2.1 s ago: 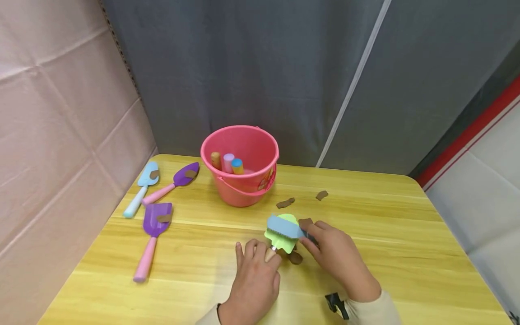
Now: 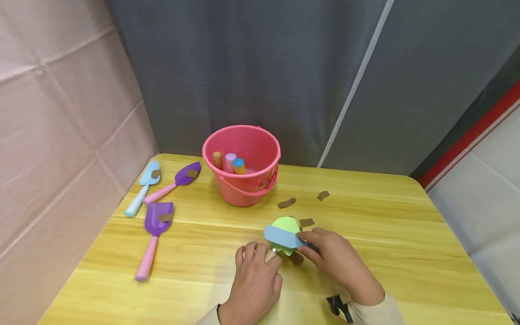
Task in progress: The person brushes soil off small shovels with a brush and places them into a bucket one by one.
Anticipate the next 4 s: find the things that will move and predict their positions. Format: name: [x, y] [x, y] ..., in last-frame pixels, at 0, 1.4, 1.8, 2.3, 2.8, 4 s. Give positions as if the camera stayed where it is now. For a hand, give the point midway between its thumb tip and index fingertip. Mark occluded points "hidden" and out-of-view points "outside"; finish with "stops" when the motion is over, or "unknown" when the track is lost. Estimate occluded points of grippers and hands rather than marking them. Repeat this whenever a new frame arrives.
light blue brush: [291, 241] [306, 227] [307, 226] [315, 222] [315, 221] hidden
right hand: [304, 241] [311, 236] [311, 236] [320, 231] [321, 230] unknown

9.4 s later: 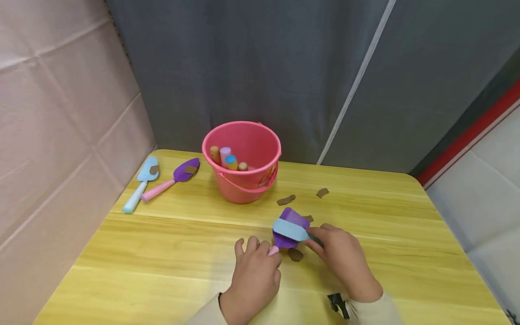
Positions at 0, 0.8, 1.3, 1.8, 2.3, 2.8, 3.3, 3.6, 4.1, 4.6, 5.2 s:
light blue brush: [298, 233] [305, 220] [311, 216] [302, 222] [298, 224] [293, 233] [322, 210] [320, 210] [299, 223] [304, 221] [311, 211]
purple square shovel with pink handle: [278, 246] [273, 242] [271, 243] [271, 243] [272, 242] [273, 241] [270, 237] [273, 239] [279, 247] [278, 246] [276, 239]
left hand: [274, 270] [272, 268] [269, 268] [270, 268] [271, 266] [271, 265] [271, 258] [273, 262] [278, 270] [277, 268] [276, 262]
right hand: [308, 237] [311, 230] [315, 228] [309, 232] [308, 232] [304, 236] [330, 220] [327, 221] [309, 230] [312, 229] [316, 223]

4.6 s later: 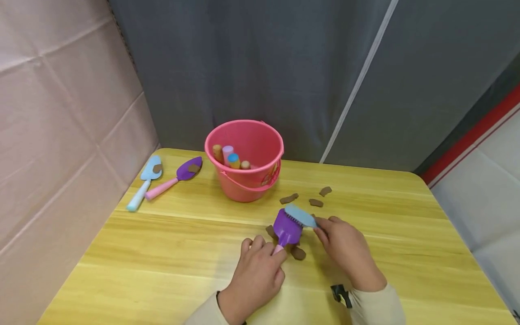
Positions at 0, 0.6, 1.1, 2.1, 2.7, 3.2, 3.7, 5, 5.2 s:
light blue brush: [307, 219] [314, 210] [308, 211] [302, 213] [296, 213] [294, 213] [296, 215] [298, 216] hidden
purple square shovel with pink handle: [281, 245] [279, 238] [278, 232] [280, 227] [281, 223] [280, 223] [280, 224] [280, 227] hidden
left hand: [280, 267] [278, 260] [278, 253] [279, 246] [280, 241] [278, 242] stops
right hand: [314, 228] [319, 222] [315, 221] [313, 219] [308, 214] [307, 214] [307, 217] [311, 219] unknown

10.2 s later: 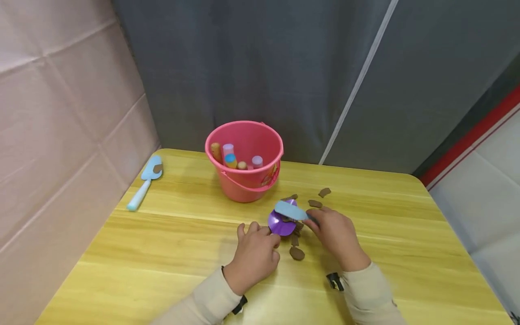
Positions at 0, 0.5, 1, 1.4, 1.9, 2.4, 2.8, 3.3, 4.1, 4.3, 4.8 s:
light blue brush: [297, 213] [297, 217] [299, 220] [301, 220] [304, 223] [306, 216] [306, 205] [305, 206] [300, 221] [304, 217] [306, 214]
brown soil piece: [288, 218] hidden hidden hidden hidden [289, 219] [289, 218] [290, 212] [286, 186] [280, 193] [280, 193]

